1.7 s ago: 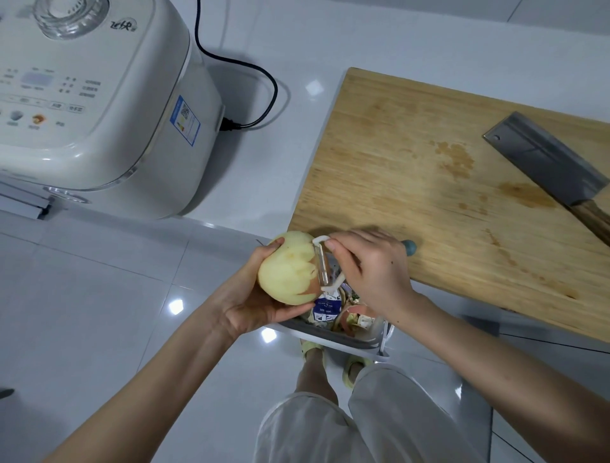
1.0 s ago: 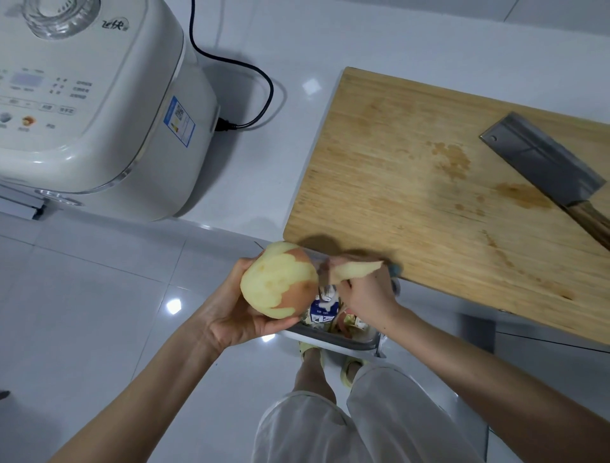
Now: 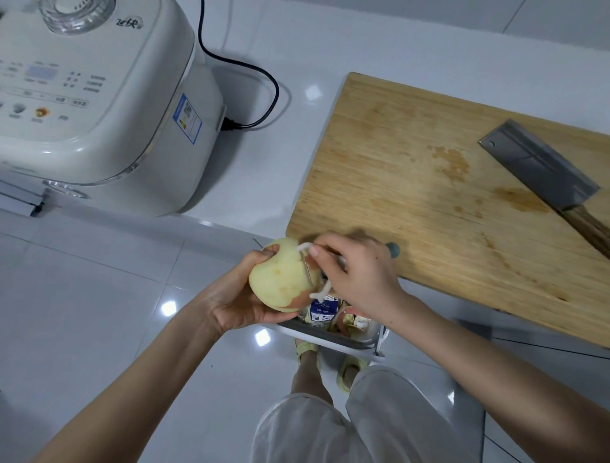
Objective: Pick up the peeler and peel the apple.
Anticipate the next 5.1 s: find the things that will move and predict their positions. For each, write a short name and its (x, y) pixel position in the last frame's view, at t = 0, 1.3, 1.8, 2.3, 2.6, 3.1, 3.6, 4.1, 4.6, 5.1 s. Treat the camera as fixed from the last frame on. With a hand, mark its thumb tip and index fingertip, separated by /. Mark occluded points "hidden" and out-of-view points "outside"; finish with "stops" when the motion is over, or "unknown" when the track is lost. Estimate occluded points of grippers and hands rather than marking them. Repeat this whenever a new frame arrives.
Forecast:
partly peeled apple: (285, 275) (279, 273) (280, 274) (283, 272) (288, 277) (286, 283) (279, 270) (274, 266) (284, 275) (282, 279)
white Y-peeler with teal handle: (340, 265) (358, 303) (339, 260) (342, 264) (341, 261) (338, 273) (336, 292) (354, 306) (336, 265) (343, 269)
left hand: (282, 256)/(295, 263) (278, 260)/(291, 257) (282, 253)/(294, 264) (281, 268)/(299, 257) (296, 267)/(305, 258) (280, 273)/(300, 261) (262, 266)/(294, 247) (267, 258)/(288, 248) (281, 265)/(299, 262) (275, 275)/(298, 258)
right hand: (315, 240)/(315, 253) (325, 287)/(331, 314) (316, 235)/(325, 259) (340, 245)/(338, 272) (325, 240)/(324, 255) (334, 246)/(316, 252) (327, 286)/(326, 306) (330, 287)/(323, 306) (323, 237)/(323, 252) (335, 247)/(335, 264)

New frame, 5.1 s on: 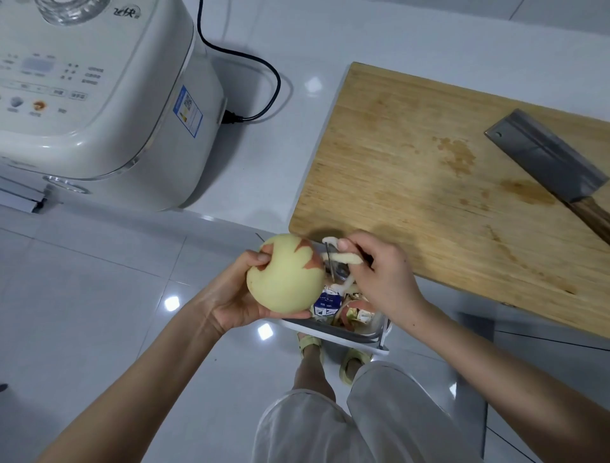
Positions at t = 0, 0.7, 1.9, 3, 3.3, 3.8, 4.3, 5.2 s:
partly peeled apple: (286, 274) (292, 274) (292, 272) (296, 278) (292, 282) (280, 249) (287, 269) (287, 254)
white Y-peeler with teal handle: (348, 263) (350, 259) (345, 267) (347, 260) (345, 261) (341, 280) (368, 291) (350, 276)
left hand: (279, 270)/(302, 253) (288, 266)/(307, 259) (297, 259)/(304, 256) (295, 265)/(308, 259) (294, 273)/(307, 259) (256, 253)/(295, 234) (282, 259)/(297, 252) (278, 244)/(315, 256)
right hand: (339, 241)/(339, 258) (337, 233)/(336, 245) (326, 258)/(316, 242) (325, 240)/(322, 242) (324, 237)/(318, 243) (333, 269)/(330, 269) (336, 270)/(341, 290) (343, 261)/(346, 275)

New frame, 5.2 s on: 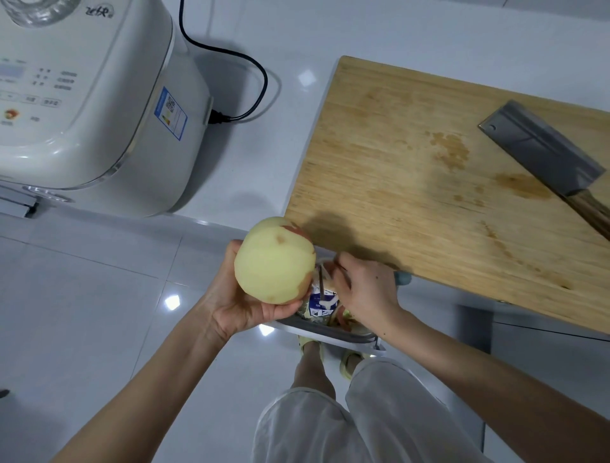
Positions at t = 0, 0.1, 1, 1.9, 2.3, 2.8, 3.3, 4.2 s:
partly peeled apple: (275, 261) (274, 258) (289, 272) (280, 270) (279, 270) (278, 267) (286, 269) (287, 284)
white Y-peeler with teal handle: (343, 279) (345, 280) (341, 259) (369, 288) (374, 283) (392, 285) (341, 265) (342, 270)
left hand: (264, 252)/(306, 260) (264, 249)/(304, 255) (284, 254)/(305, 256) (275, 263)/(292, 252) (276, 259)/(291, 254) (277, 259)/(290, 254) (287, 262)/(299, 252) (285, 275)/(309, 276)
right hand: (336, 264)/(339, 278) (335, 267)/(340, 280) (320, 233)/(325, 251) (357, 287)/(349, 291) (349, 265)/(359, 283) (369, 282)/(368, 295) (320, 240)/(317, 250) (327, 246)/(324, 255)

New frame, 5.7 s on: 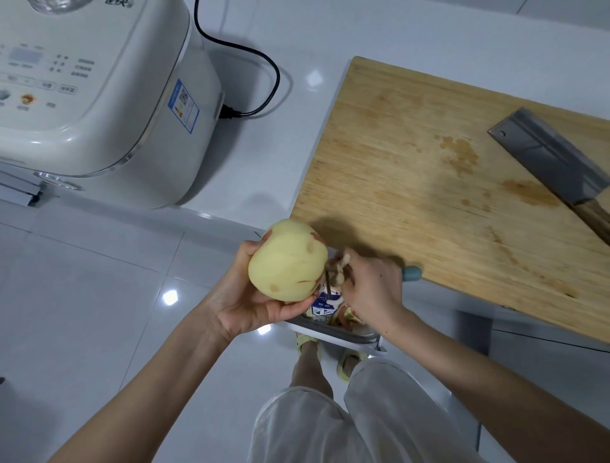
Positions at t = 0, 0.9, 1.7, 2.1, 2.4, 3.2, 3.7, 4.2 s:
partly peeled apple: (288, 261) (283, 261) (294, 256) (283, 256) (283, 257) (302, 267) (319, 260) (303, 283)
white Y-peeler with teal handle: (356, 276) (371, 307) (346, 244) (354, 260) (350, 281) (364, 282) (375, 279) (360, 272)
left hand: (281, 252)/(314, 262) (283, 256)/(300, 249) (295, 238)/(322, 248) (276, 243)/(319, 256) (270, 247)/(321, 259) (292, 264)/(310, 256) (306, 262)/(316, 246) (313, 264)/(321, 257)
right hand: (350, 275)/(343, 270) (345, 297)/(347, 319) (330, 216)/(328, 226) (350, 240)/(339, 241) (346, 269)/(344, 274) (346, 243)/(336, 261) (362, 240)/(350, 254) (348, 243)/(337, 240)

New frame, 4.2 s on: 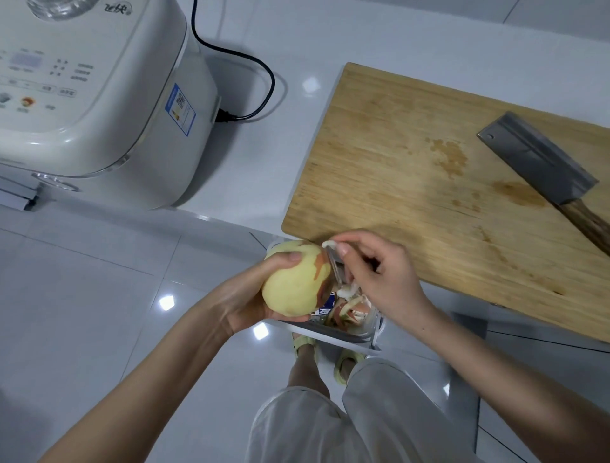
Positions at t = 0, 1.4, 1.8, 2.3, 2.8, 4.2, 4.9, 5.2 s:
partly peeled apple: (296, 280) (286, 278) (287, 277) (290, 283) (296, 291) (287, 273) (312, 264) (299, 264)
white Y-peeler with teal handle: (351, 268) (355, 279) (357, 305) (342, 268) (348, 270) (351, 310) (356, 287) (357, 290)
left hand: (305, 260)/(314, 256) (275, 273)/(300, 255) (293, 276)/(299, 250) (304, 288)/(304, 256) (305, 306)/(310, 268) (288, 303)/(290, 235) (328, 302)/(307, 229) (312, 265)/(305, 228)
right hand: (339, 240)/(329, 238) (344, 273)/(331, 277) (330, 289)/(327, 319) (317, 238)/(330, 262) (329, 246)/(328, 261) (333, 288)/(322, 313) (334, 250)/(330, 267) (334, 248)/(326, 267)

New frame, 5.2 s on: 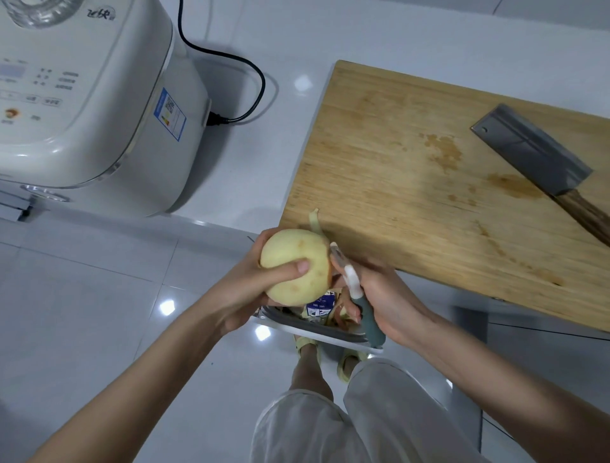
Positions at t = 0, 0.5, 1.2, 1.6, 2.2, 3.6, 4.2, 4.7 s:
partly peeled apple: (296, 267) (290, 297) (284, 303) (286, 312) (277, 284) (284, 280) (271, 258) (302, 263)
white Y-peeler with teal handle: (356, 291) (338, 267) (355, 259) (329, 272) (352, 283) (337, 252) (350, 275) (343, 289)
left hand: (310, 268)/(301, 230) (297, 273)/(315, 289) (286, 274)/(316, 295) (298, 288)/(317, 314) (255, 283)/(303, 267) (277, 278)/(307, 265) (244, 266)/(293, 243) (311, 299)/(299, 222)
right hand: (332, 250)/(324, 269) (299, 256)/(303, 255) (322, 237)/(310, 236) (291, 260)/(287, 261) (336, 280)/(339, 296) (314, 226)/(311, 236) (335, 261)/(341, 273) (329, 262)/(335, 267)

